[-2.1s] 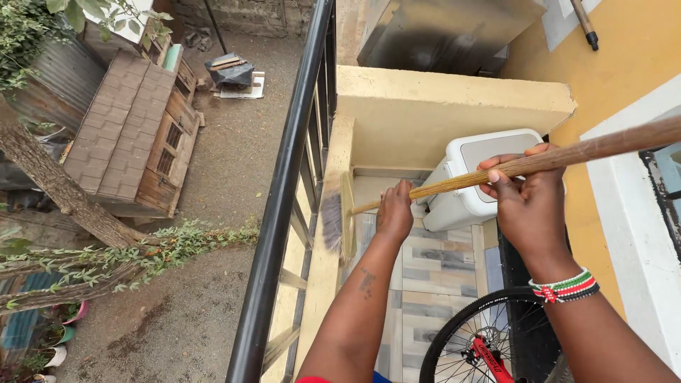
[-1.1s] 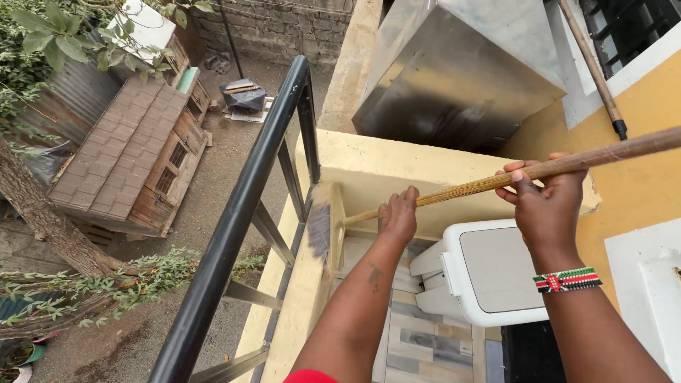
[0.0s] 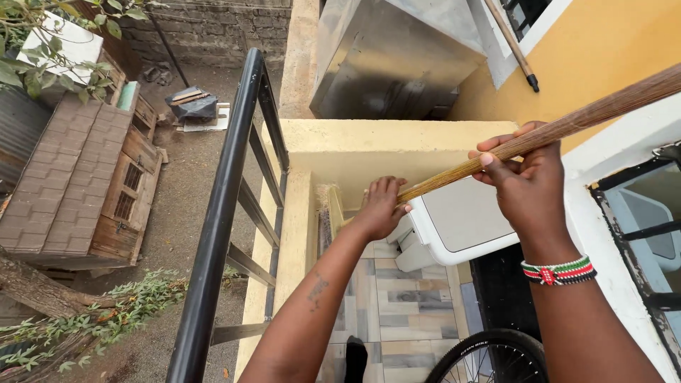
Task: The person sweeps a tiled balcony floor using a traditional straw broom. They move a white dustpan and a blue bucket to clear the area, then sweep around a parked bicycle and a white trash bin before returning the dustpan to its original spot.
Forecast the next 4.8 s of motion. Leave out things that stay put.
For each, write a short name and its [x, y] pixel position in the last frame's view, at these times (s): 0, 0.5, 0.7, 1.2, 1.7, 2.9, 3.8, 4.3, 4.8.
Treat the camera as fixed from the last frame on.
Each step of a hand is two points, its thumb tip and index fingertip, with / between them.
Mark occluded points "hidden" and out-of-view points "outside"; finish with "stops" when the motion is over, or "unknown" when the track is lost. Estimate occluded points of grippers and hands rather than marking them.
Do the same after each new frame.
wooden-handled broom: [447, 178] [446, 209] [445, 214] [426, 285] [444, 322] [426, 336] outside outside outside
left hand: [410, 207]/[404, 180] [417, 243]/[416, 234] [418, 263]/[414, 254] [408, 263]/[409, 242] [421, 303]/[418, 297] [420, 322]/[421, 304] outside outside outside
right hand: [486, 149]/[514, 134] [417, 249]/[457, 200] [497, 267]/[560, 155] [465, 354]/[486, 365] outside outside outside outside outside

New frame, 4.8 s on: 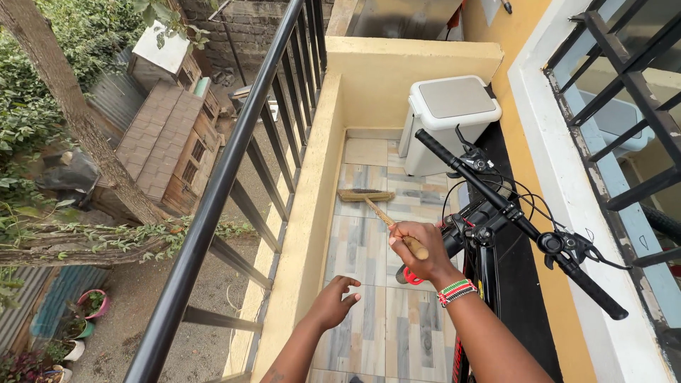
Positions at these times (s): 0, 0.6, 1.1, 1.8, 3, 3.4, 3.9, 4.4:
wooden-handled broom: [383, 217] [418, 259] [386, 258] [403, 331] [393, 324] [391, 325] [413, 370] [421, 362]
left hand: [358, 296]/[357, 286] [411, 257]/[411, 245] [383, 282]/[381, 248] [396, 317]/[403, 307] [390, 309]/[392, 294] [393, 317]/[390, 302] [402, 350]/[394, 337] [418, 346]/[413, 332]
right hand: [393, 238]/[400, 246] [448, 261]/[447, 286] [403, 284]/[401, 298] [451, 373]/outside outside [413, 380]/outside outside outside

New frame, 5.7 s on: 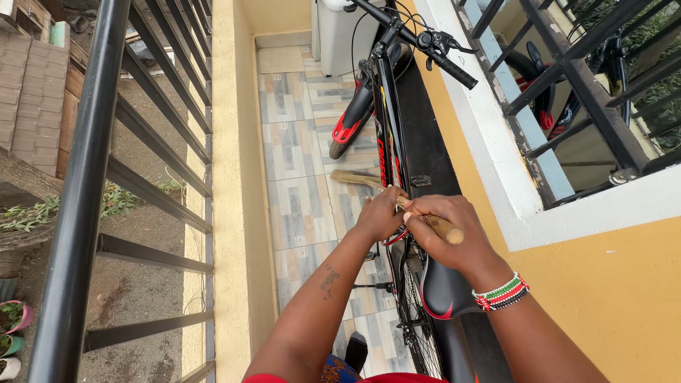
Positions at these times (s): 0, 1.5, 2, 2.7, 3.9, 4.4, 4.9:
wooden-handled broom: [402, 202] [404, 228] [342, 226] [385, 307] [435, 380] outside [464, 367]
left hand: [405, 213]/[400, 198] [412, 230]/[396, 234] [355, 214]/[337, 220] [374, 271]/[365, 275] [403, 314]/[390, 322] [440, 331]/[427, 330] [434, 308]/[424, 322]
right hand: [409, 218]/[413, 216] [443, 181]/[434, 218] [353, 265]/[372, 269] [438, 338]/[460, 358] outside outside outside

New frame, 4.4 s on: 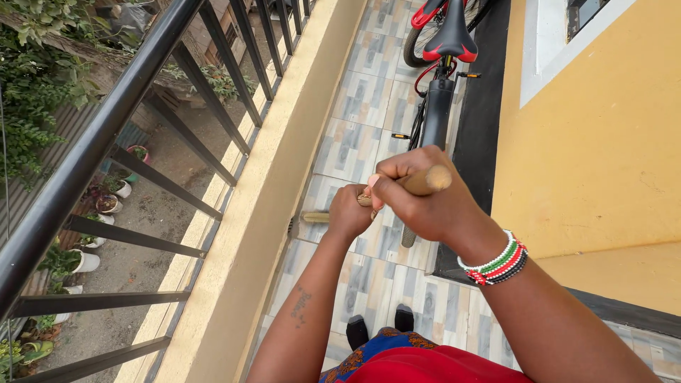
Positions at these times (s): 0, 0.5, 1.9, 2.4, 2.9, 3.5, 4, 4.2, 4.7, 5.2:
wooden-handled broom: [364, 199] [374, 191] [383, 201] [285, 160] [249, 152] [310, 169] [340, 150] [343, 172] [292, 157] [299, 167]
left hand: [382, 199]/[375, 201] [387, 185]/[375, 194] [379, 193]/[376, 193] [351, 194]/[346, 168] [313, 176]/[301, 153] [321, 185]/[317, 196] [350, 156]/[345, 149] [353, 186]/[349, 174] [310, 152]/[302, 142] [322, 165]/[316, 172]
right hand: [379, 185]/[385, 208] [388, 204]/[404, 216] [354, 211]/[365, 217] [260, 163]/[287, 171] [212, 155]/[250, 171] [282, 106]/[300, 139] [319, 163]/[335, 166] [333, 185]/[347, 189] [269, 119]/[287, 140] [273, 118]/[295, 144]

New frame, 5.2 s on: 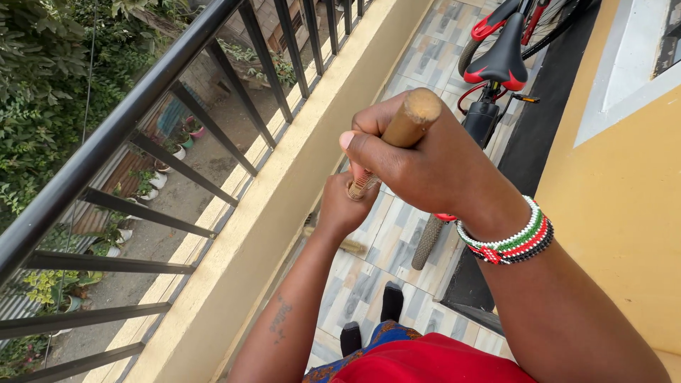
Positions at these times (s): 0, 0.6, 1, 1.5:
wooden-handled broom: [358, 188] [365, 193] [376, 214] [392, 203]
left hand: [376, 183]/[368, 189] [385, 192]/[379, 194] [380, 219]/[370, 228] [405, 201]/[392, 197]
right hand: [350, 146]/[367, 175] [353, 171]/[364, 193] [393, 167]/[396, 202] [394, 227]/[410, 237]

